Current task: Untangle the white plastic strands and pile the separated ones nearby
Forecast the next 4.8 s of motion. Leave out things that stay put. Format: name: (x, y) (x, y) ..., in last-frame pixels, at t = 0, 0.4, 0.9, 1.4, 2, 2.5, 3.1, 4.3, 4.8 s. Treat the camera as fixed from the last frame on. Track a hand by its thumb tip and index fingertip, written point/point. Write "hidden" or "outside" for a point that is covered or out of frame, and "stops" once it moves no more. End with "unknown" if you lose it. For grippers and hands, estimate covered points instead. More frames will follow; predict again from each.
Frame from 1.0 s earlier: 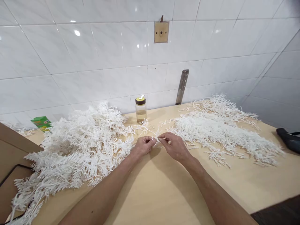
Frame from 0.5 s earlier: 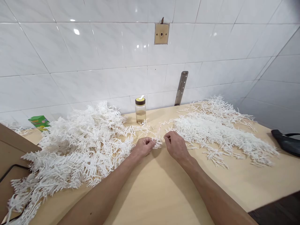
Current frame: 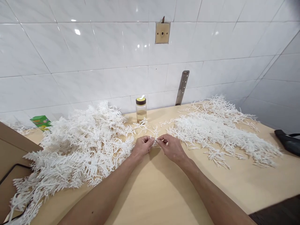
small white plastic sprig: (155, 141) (156, 141) (154, 140) (154, 141) (155, 140) (153, 141) (153, 142) (153, 141) (147, 143)
left hand: (157, 138)/(152, 144) (156, 140)/(152, 146) (154, 136)/(151, 143) (156, 137)/(153, 144) (153, 139)/(151, 144) (154, 136)/(151, 142) (154, 138)/(152, 142) (153, 138)/(152, 143) (149, 134)/(145, 140)
right hand: (159, 140)/(158, 141) (162, 141)/(162, 144) (158, 140)/(156, 137) (157, 142)/(156, 143) (161, 141)/(161, 144) (156, 141)/(154, 141) (156, 143)/(155, 145) (155, 142)/(154, 144) (150, 151)/(150, 154)

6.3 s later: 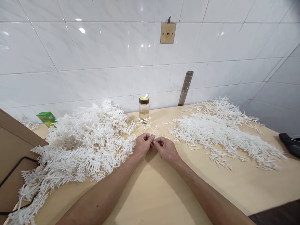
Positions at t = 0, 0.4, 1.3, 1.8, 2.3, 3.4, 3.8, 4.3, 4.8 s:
small white plastic sprig: (153, 141) (153, 140) (152, 142) (154, 139) (157, 136) (162, 138) hidden hidden hidden
left hand: (156, 135)/(153, 139) (156, 135)/(153, 139) (153, 135)/(150, 139) (153, 132)/(150, 137) (158, 139)/(159, 142) (155, 139)/(157, 138) (153, 140)/(155, 138) (154, 141)/(157, 139) (155, 142)/(160, 141)
right hand: (154, 141)/(154, 145) (154, 142)/(155, 146) (154, 147)/(153, 150) (159, 140)/(158, 142) (158, 136)/(157, 135) (165, 141)/(161, 134) (181, 131)/(177, 131) (163, 139)/(159, 135) (165, 137)/(161, 137)

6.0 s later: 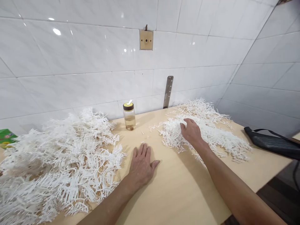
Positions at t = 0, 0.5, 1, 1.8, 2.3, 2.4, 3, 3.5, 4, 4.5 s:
pile of short white plastic strands: (198, 135) (192, 134) (183, 132) (169, 133) (169, 133) (168, 132) (168, 132) (170, 131) stops
left hand: (158, 160)/(150, 148) (160, 159)/(157, 147) (158, 158)/(156, 147) stops
right hand: (181, 123)/(181, 120) (179, 121)/(180, 119) (216, 126)/(216, 131) (196, 124)/(196, 130) (187, 119)/(187, 119) (184, 119)/(184, 121) (174, 116)/(174, 118) (233, 136)/(230, 135) (211, 131)/(208, 130) (225, 133)/(228, 131)

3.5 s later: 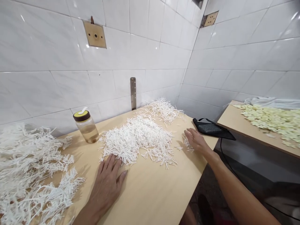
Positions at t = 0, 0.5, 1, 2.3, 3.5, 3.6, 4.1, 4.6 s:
pile of short white plastic strands: (136, 137) (138, 139) (137, 138) (137, 142) (141, 137) (142, 137) (142, 143) (142, 144)
left hand: (123, 172)/(122, 161) (123, 172)/(122, 161) (123, 171)/(122, 161) (119, 147)/(107, 140) (127, 132)/(122, 130) (124, 132)/(120, 130) (121, 135)/(121, 134) (92, 161)/(94, 157)
right hand: (185, 131)/(184, 129) (170, 129)/(169, 128) (181, 128)/(184, 126) (157, 165)/(160, 145) (141, 158)/(141, 145) (141, 160)/(141, 146) (122, 195)/(117, 175) (117, 179)/(113, 179)

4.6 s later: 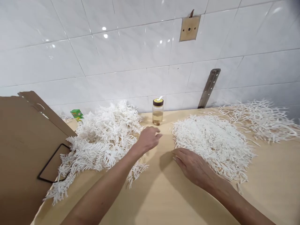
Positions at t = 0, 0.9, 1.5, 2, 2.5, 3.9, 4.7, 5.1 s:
long white plastic branch: (140, 156) (146, 153) (137, 160) (134, 156) (133, 156) (139, 167) stops
left hand: (161, 134)/(160, 132) (141, 144)/(142, 141) (131, 135)/(131, 143) (131, 135)/(128, 142) (125, 133)/(123, 139) (150, 146)/(151, 148) (149, 145)/(150, 150) (149, 144)/(149, 147)
right hand: (177, 157)/(172, 156) (151, 136)/(152, 138) (139, 153)/(144, 154) (156, 139)/(164, 146) (155, 140)/(162, 148) (151, 145)/(153, 145) (151, 143)/(152, 143) (153, 140)/(155, 145)

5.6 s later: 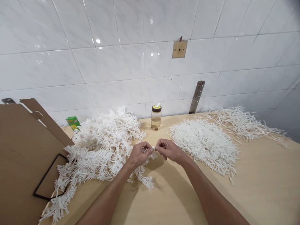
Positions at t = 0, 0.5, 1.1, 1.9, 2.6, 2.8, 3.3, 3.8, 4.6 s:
right hand: (155, 148)/(158, 150) (156, 146)/(158, 149) (156, 146)/(158, 149) (156, 148)/(155, 151) (156, 149)/(154, 153) (156, 149)/(155, 153) (156, 149)/(155, 152) (168, 139)/(166, 142) (154, 147)/(153, 150)

